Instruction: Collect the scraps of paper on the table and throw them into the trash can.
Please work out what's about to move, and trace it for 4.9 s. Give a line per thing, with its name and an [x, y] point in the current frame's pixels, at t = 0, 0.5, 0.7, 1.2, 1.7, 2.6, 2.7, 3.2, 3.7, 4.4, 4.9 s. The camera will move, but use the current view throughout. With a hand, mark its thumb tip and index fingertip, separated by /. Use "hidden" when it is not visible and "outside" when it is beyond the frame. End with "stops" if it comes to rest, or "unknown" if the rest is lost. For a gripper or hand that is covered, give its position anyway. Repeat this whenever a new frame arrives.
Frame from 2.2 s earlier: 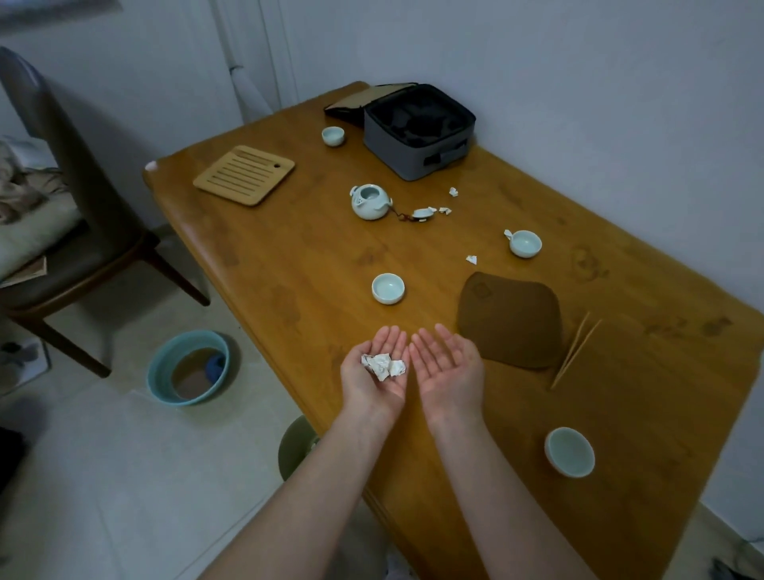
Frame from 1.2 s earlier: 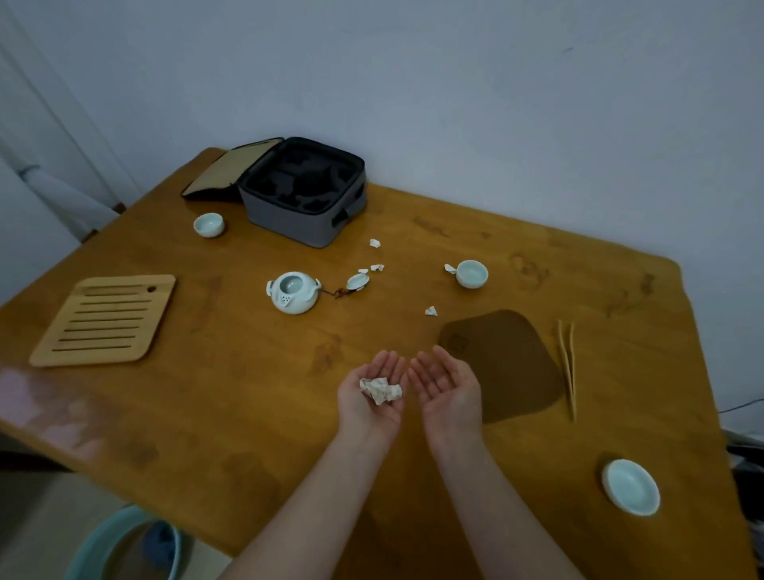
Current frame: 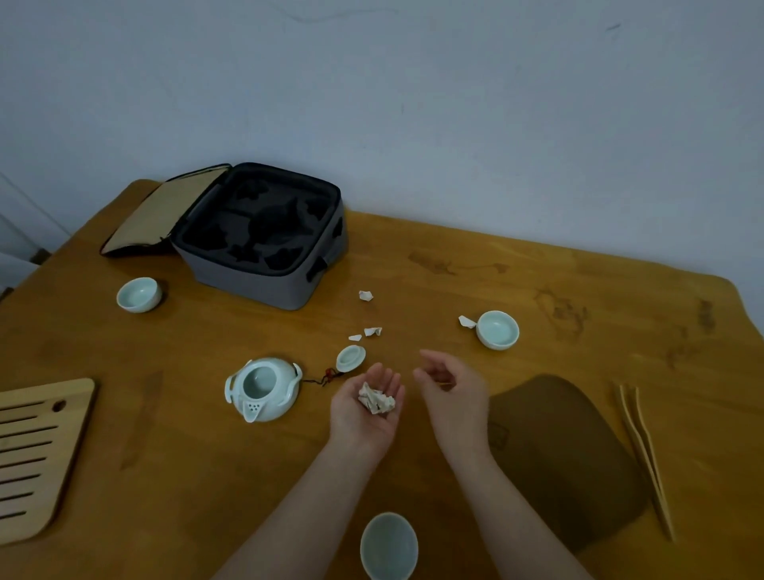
bunch of white paper scraps: [376, 399] [373, 380] [348, 377] [319, 381] [322, 392] [388, 378] [398, 377] [382, 394] [352, 417] [368, 484] outside
white paper scrap: [467, 322] [467, 322] [467, 322] [467, 322] [467, 322] [467, 322] [467, 322] [467, 322] [452, 357] [413, 449] hidden
left hand: [371, 378]/[389, 368] [368, 352]/[383, 346] [346, 356]/[351, 353] [314, 353]/[324, 348] [320, 366]/[330, 359] [387, 343]/[414, 335] [392, 343]/[418, 332] [378, 363]/[396, 353] [347, 384]/[369, 372] [360, 449]/[382, 432] outside
right hand: [419, 371]/[420, 346] [386, 343]/[382, 333] [389, 316]/[389, 304] [342, 332]/[354, 296] [369, 329]/[378, 330] [398, 331]/[391, 355] [412, 332]/[395, 352] [456, 314]/[451, 312] [459, 336]/[457, 329] [414, 441]/[435, 393] outside

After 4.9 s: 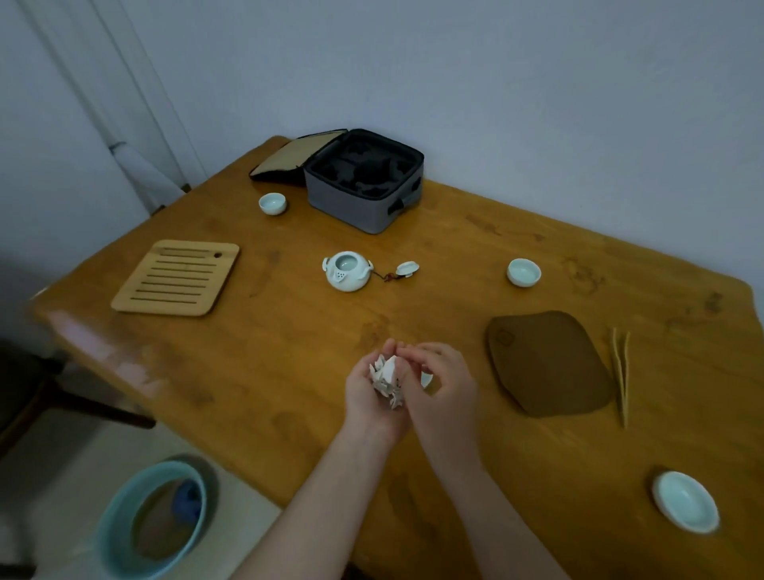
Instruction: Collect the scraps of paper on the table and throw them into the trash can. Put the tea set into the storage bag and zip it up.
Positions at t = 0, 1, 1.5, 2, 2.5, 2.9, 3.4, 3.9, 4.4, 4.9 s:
bunch of white paper scraps: [387, 379] outside [341, 579] hidden hidden hidden hidden hidden hidden hidden
left hand: [385, 352]/[400, 342] outside [317, 578]/[330, 576] [236, 559]/[251, 547] [183, 514]/[198, 487] [234, 401]/[244, 384] [258, 304]/[271, 294] [267, 225]/[268, 205] [288, 213]/[283, 196] [294, 208]/[282, 183]
right hand: [401, 360]/[398, 350] outside outside [329, 573]/[308, 562] [277, 482]/[247, 474] [353, 379]/[331, 368] [369, 307]/[361, 303] [327, 275]/[353, 255] [345, 240]/[363, 215] [371, 214]/[367, 202]

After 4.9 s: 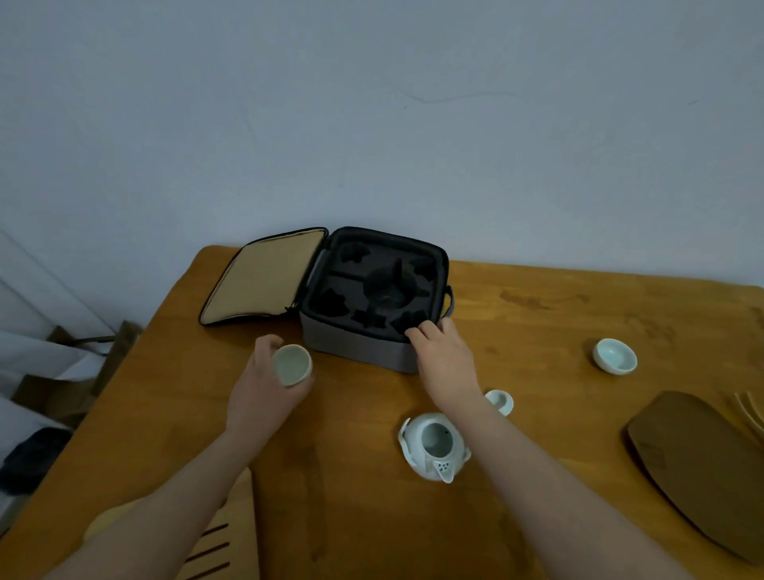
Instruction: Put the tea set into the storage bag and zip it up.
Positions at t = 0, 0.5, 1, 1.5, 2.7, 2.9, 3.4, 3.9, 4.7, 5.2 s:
pale ceramic teacup: [291, 365] [374, 333] [329, 313] [334, 315] [330, 319] stops
pale ceramic teacup: outside outside outside outside outside outside [613, 561] [606, 456] [555, 389] [423, 349]
pale ceramic teacup: [615, 356] [615, 356] [615, 356] [615, 356] [615, 356] [615, 356] [615, 356] [615, 356] [589, 355] [461, 297]
gray tea set storage bag: [375, 297] [374, 312] [383, 314] [375, 312] stops
left hand: [315, 377]/[283, 345] [383, 351]/[367, 310] [321, 314]/[324, 302] [312, 315]/[321, 328] [416, 410]/[419, 357] [478, 487]/[490, 429] [603, 547]/[593, 519] [589, 455]/[596, 431] [539, 391]/[543, 369] [408, 347]/[419, 329]
right hand: [429, 351]/[412, 332] [420, 425]/[406, 380] [421, 387]/[407, 347] [422, 383]/[405, 350] [554, 534]/[583, 483] outside/[608, 527] [591, 573]/[606, 528] [648, 448]/[660, 422] [575, 362]/[599, 342] [454, 311]/[469, 278]

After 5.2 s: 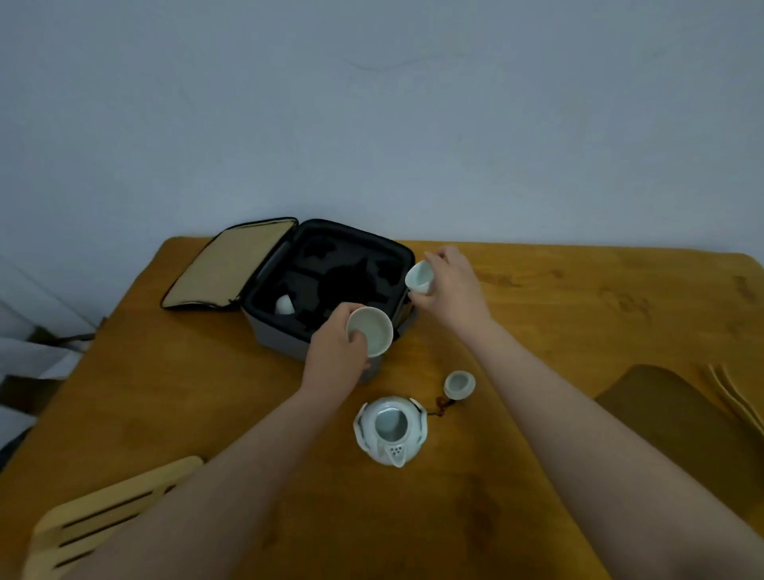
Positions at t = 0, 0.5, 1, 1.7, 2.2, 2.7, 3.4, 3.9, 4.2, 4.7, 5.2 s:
pale ceramic teacup: [369, 331] [280, 316] [293, 304] [315, 242] [328, 242] [325, 243] [325, 251] stops
pale ceramic teacup: [419, 277] [345, 327] [351, 336] stops
left hand: [356, 331]/[368, 312] [276, 321]/[279, 297] [289, 310]/[287, 286] [299, 239]/[308, 230] [322, 259]/[324, 227] [338, 274]/[328, 237] [346, 270]/[329, 244] [353, 312]/[345, 273] [372, 400]/[367, 339] [446, 540]/[438, 453] outside/[534, 547]
right hand: [411, 291]/[426, 257] [336, 331]/[365, 328] [352, 330]/[360, 329] [360, 320]/[355, 296] [360, 317]/[355, 296] [357, 316]/[354, 292] [358, 316]/[357, 293] [368, 331]/[371, 307] [426, 395]/[435, 353] [509, 523]/[521, 459] outside/[640, 529]

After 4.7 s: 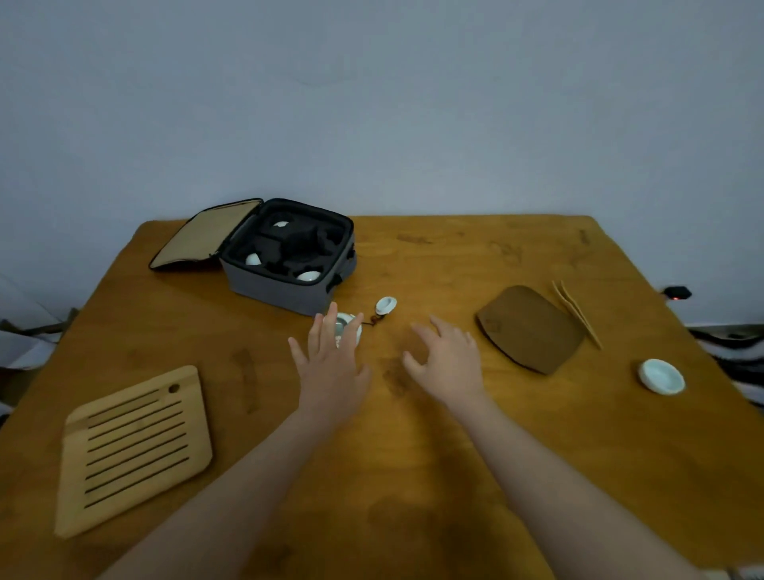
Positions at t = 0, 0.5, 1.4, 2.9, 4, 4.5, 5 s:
pale ceramic teacup: [661, 377] [661, 377] [691, 373] [588, 404] [388, 424] [302, 372] [293, 324]
bamboo tea tongs: [577, 313] [577, 313] [577, 313] [565, 307] [455, 343] [448, 361] [446, 354]
left hand: [365, 358]/[357, 309] [428, 397]/[411, 345] [555, 408]/[525, 361] [570, 408]/[550, 398] [383, 428]/[368, 414] [304, 385]/[296, 365] [297, 338]/[298, 322]
right hand: [404, 351]/[414, 322] [475, 382]/[479, 347] [630, 385]/[620, 355] [596, 331]/[602, 331] [482, 377]/[489, 391] [457, 390]/[460, 396] [345, 313]/[348, 310]

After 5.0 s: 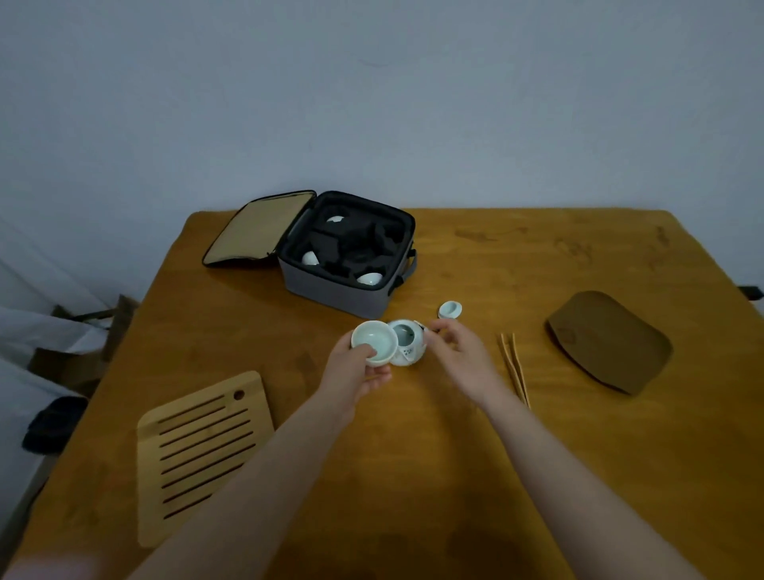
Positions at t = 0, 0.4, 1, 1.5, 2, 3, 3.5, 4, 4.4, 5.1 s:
pale ceramic teacup: [374, 342] [391, 298] [391, 221] [383, 224] [389, 226] [391, 235] stops
small ceramic teapot lid: [450, 310] [450, 310] [450, 310] [450, 310] [450, 310] [450, 310] [449, 310] [450, 314] [418, 316] [399, 337]
left hand: [372, 354]/[370, 335] [384, 293]/[382, 282] [370, 271]/[366, 248] [372, 271]/[371, 250] [376, 272]/[372, 250] [378, 274]/[373, 251] [389, 333]/[388, 305] [403, 353]/[396, 320] [399, 354]/[395, 322] [398, 341]/[390, 330]
right hand: [426, 330]/[425, 324] [397, 298]/[387, 294] [406, 223]/[400, 212] [393, 226]/[393, 224] [398, 230]/[403, 239] [395, 243]/[398, 245] [449, 307]/[453, 296] [454, 310]/[454, 318] [419, 315]/[418, 312] [409, 351]/[405, 334]

